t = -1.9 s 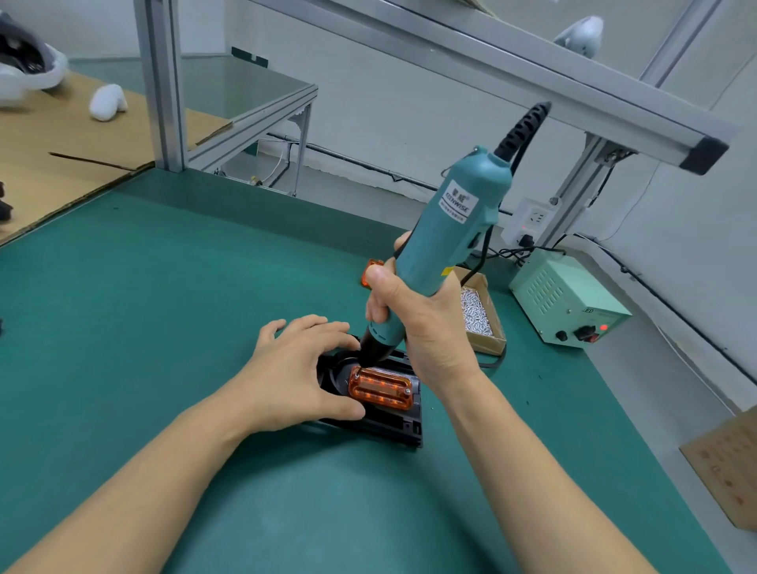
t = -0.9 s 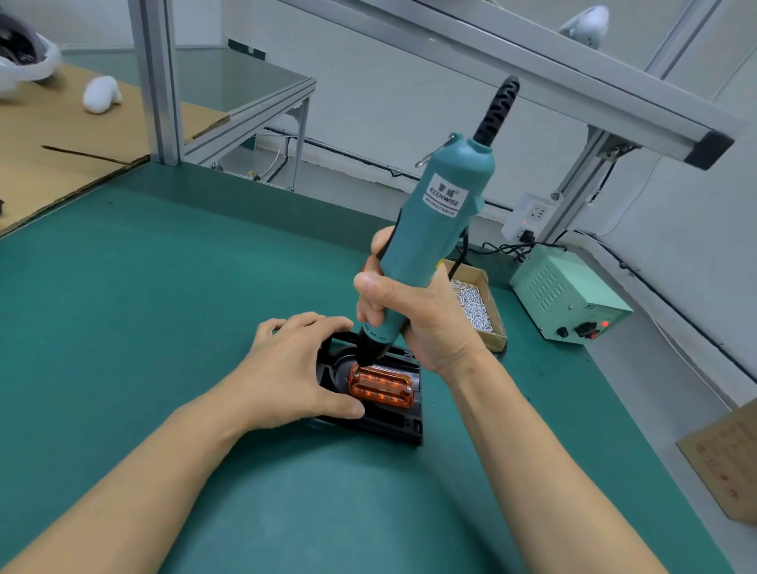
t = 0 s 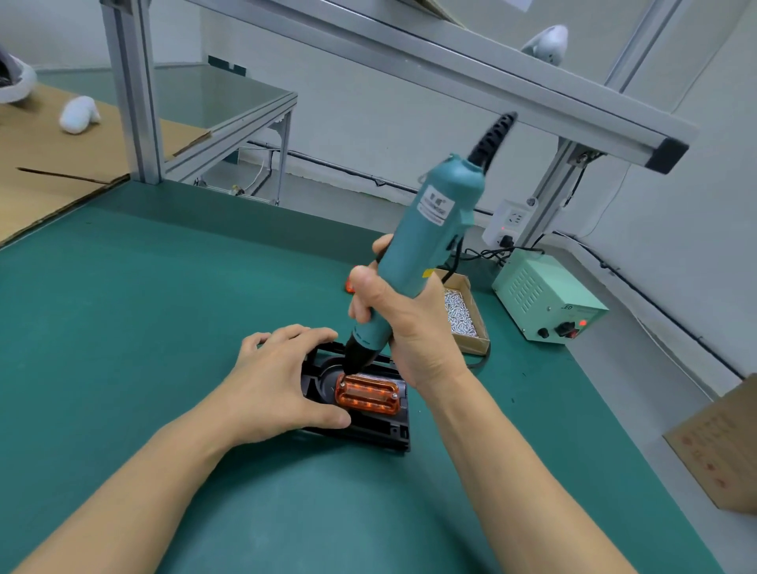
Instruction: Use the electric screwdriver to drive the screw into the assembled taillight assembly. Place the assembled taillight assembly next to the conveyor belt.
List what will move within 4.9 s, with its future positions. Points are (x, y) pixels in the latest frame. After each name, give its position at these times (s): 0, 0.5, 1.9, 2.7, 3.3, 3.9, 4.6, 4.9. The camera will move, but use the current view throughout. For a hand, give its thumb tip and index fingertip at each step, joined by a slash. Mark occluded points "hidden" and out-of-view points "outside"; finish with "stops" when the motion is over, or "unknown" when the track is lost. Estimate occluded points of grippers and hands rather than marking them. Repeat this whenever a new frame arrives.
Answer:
teal electric screwdriver: (412, 246) (595, 309) (579, 422) (551, 411) stops
black taillight assembly with orange reflector: (351, 396) (351, 394) (348, 393) (349, 392) (354, 395) (351, 397) (336, 382) (324, 380)
left hand: (349, 422)/(342, 328) (347, 424)/(343, 326) (353, 419)/(342, 325) (353, 426)/(344, 329) (349, 432)/(348, 334) (355, 432)/(348, 321) (305, 390)/(272, 314) (312, 382)/(249, 339)
right hand: (351, 269)/(372, 251) (541, 287)/(549, 294) (543, 404)/(579, 410) (509, 385)/(550, 394) (507, 367)/(530, 342) (373, 381)/(368, 330) (360, 360)/(356, 327) (354, 360)/(354, 318)

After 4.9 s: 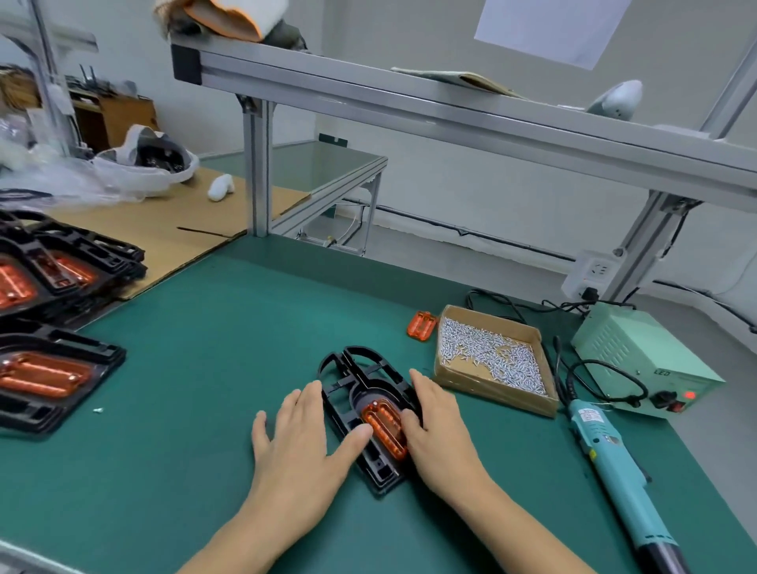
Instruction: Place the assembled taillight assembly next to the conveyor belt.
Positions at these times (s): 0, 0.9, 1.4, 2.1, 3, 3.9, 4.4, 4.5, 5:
black taillight assembly with orange reflector: (374, 417) (262, 331) (25, 300) outside outside outside outside outside outside
left hand: (359, 415)/(312, 369) (237, 342)/(193, 280) outside outside outside outside outside outside outside
right hand: (404, 402)/(408, 361) (299, 352)/(298, 295) (99, 311)/(72, 258) outside outside outside outside outside outside

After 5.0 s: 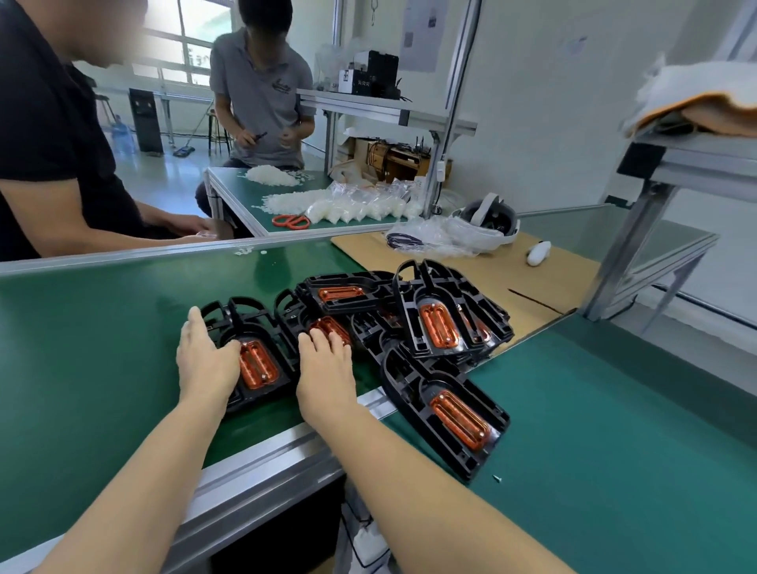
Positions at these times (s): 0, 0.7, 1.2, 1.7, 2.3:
black taillight assembly with orange reflector: (450, 412) (450, 412) (439, 410) (368, 290) (384, 298)
left hand: (230, 339)/(188, 304) (421, 376)/(370, 335) (390, 361)/(365, 322) (323, 260)/(315, 238) (366, 269)/(358, 267)
right hand: (308, 382)/(304, 328) (403, 340)/(440, 299) (423, 328)/(445, 297) (411, 304)/(421, 285) (418, 298)/(425, 294)

